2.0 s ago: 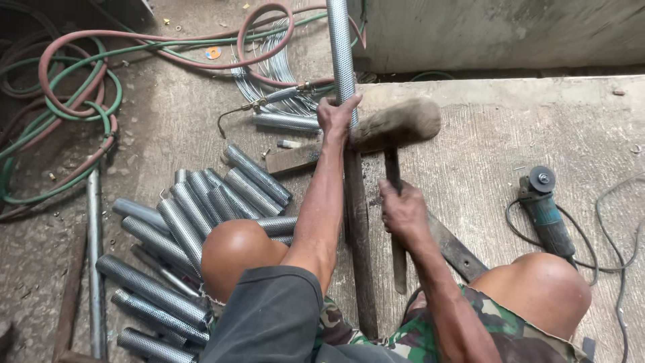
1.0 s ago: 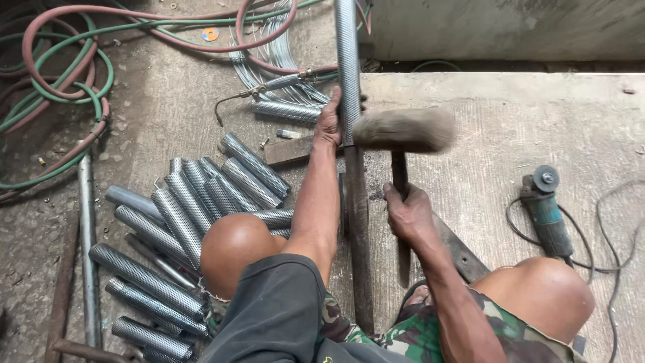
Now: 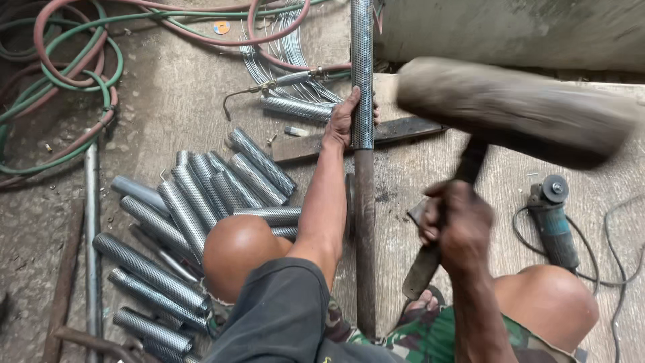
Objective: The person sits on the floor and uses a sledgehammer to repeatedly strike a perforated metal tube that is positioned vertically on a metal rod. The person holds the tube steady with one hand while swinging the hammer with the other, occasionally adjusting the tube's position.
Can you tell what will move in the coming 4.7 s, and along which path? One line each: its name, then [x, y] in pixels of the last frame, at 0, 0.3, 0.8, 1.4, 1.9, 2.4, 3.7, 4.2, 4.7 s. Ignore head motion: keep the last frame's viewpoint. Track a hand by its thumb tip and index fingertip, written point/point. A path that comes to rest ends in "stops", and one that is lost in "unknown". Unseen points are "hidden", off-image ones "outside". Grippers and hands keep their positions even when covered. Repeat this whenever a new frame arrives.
wooden mallet: [509, 113] [414, 136] [467, 136] [388, 172] [397, 171] [394, 172] [381, 181] [427, 147] [495, 99]
perforated metal tube: [362, 73] [363, 77] outside [184, 132] [128, 323] [163, 257] stops
perforated metal tube: hidden hidden hidden hidden hidden hidden outside outside [278, 66]
left hand: [362, 90]/[379, 104] [357, 85]/[380, 91] [370, 9]/[346, 13] [192, 133]/[159, 120] [157, 345]/[126, 362] outside/[149, 362] outside [71, 118]/[98, 112] [316, 63]/[305, 64]
right hand: [457, 186]/[431, 200] [418, 190]/[408, 207] [446, 185]/[436, 196] [388, 212]/[399, 212] [374, 202]/[391, 203] [370, 202]/[382, 199] [375, 202]/[391, 197] unknown

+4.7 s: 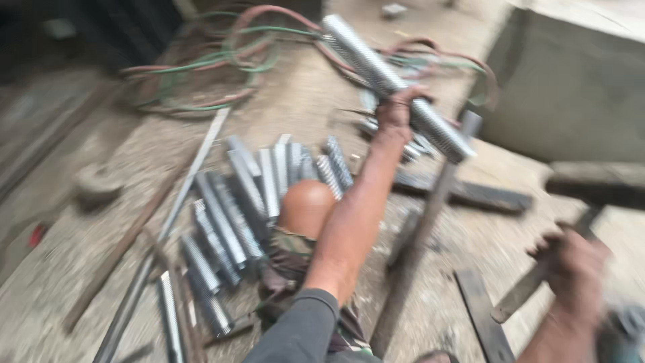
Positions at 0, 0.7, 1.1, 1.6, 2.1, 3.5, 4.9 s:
wooden mallet: [600, 187] [533, 169] outside [607, 224] [529, 232] [533, 224] outside
perforated metal tube: [396, 88] [413, 90] [428, 82] [435, 55] [440, 27] [489, 67] [487, 66]
left hand: [431, 96]/[420, 94] [448, 107]/[435, 103] [458, 103]/[451, 101] [452, 49]/[433, 54] [462, 29]/[435, 32] [503, 95]/[496, 97] [494, 98]/[489, 94]
right hand: [549, 240]/[552, 229] [513, 217]/[505, 229] [556, 232]/[547, 233] [553, 251]/[529, 263] [500, 262]/[496, 276] [502, 254]/[494, 271] [570, 181]/[538, 182]

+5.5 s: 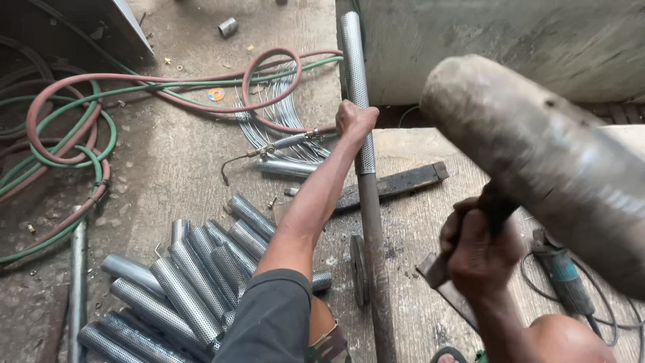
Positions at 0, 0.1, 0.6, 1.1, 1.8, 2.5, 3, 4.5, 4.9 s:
wooden mallet: [539, 166] [452, 159] [513, 168] [548, 127] [397, 111] [442, 104] [420, 99] [405, 118] [524, 155]
perforated metal tube: [358, 93] [359, 87] [357, 92] [357, 92] [360, 99] [358, 99] [361, 97] [363, 101] [357, 108]
left hand: [373, 118]/[366, 118] [376, 111]/[368, 116] [376, 114]/[361, 108] [378, 113]/[365, 109] [354, 96]/[369, 107] [370, 109]/[360, 110] [370, 100]/[368, 108] [378, 107]/[366, 113] [371, 102]/[367, 113]
right hand: [462, 206]/[446, 210] [419, 209]/[415, 216] [439, 218]/[434, 214] [463, 190]/[446, 192] [414, 165]/[409, 180] [431, 184]/[420, 196] [420, 176]/[414, 190] [407, 182]/[408, 189] [446, 207]/[434, 214]

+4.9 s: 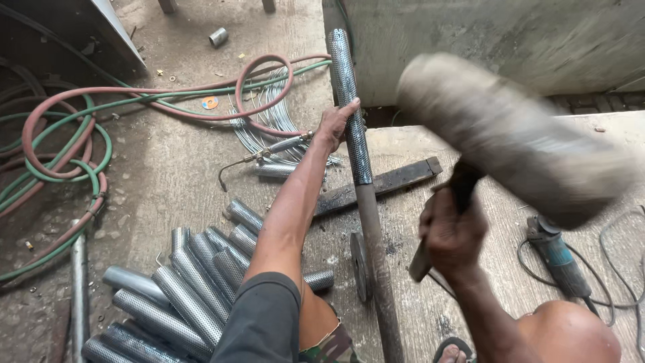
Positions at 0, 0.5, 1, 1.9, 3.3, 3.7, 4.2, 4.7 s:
wooden mallet: [509, 139] [535, 165] [548, 100] [416, 95] [446, 137] [516, 138] [473, 148] [408, 127]
left hand: [363, 100]/[360, 111] [332, 112]/[364, 135] [337, 144]/[368, 155] [371, 187]/[369, 177] [353, 186]/[376, 183] [356, 178]/[367, 173] [367, 175]/[361, 167] [362, 181]/[358, 182]
right hand: [439, 193]/[428, 200] [457, 211]/[445, 219] [461, 171]/[449, 181] [412, 165]/[407, 180] [429, 203]/[423, 211] [458, 214]/[445, 221] [450, 211]/[438, 226] [409, 189]/[405, 197]

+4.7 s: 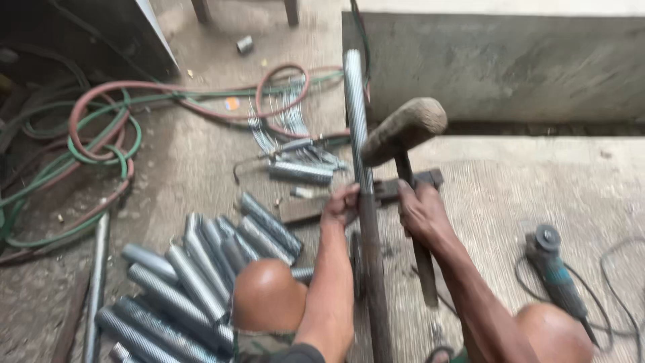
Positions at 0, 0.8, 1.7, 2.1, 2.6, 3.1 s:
wooden mallet: [403, 132] [475, 116] [419, 114] [382, 142] [393, 154] [437, 202]
left hand: [364, 185]/[360, 186] [379, 196]/[365, 187] [382, 195]/[372, 186] [385, 196]/[366, 184] [334, 163]/[356, 167] [371, 120]/[365, 124]
right hand: [400, 187]/[398, 197] [428, 176]/[419, 184] [410, 183]/[408, 198] [391, 192]/[399, 204] [401, 207]/[401, 212] [434, 234]/[433, 249]

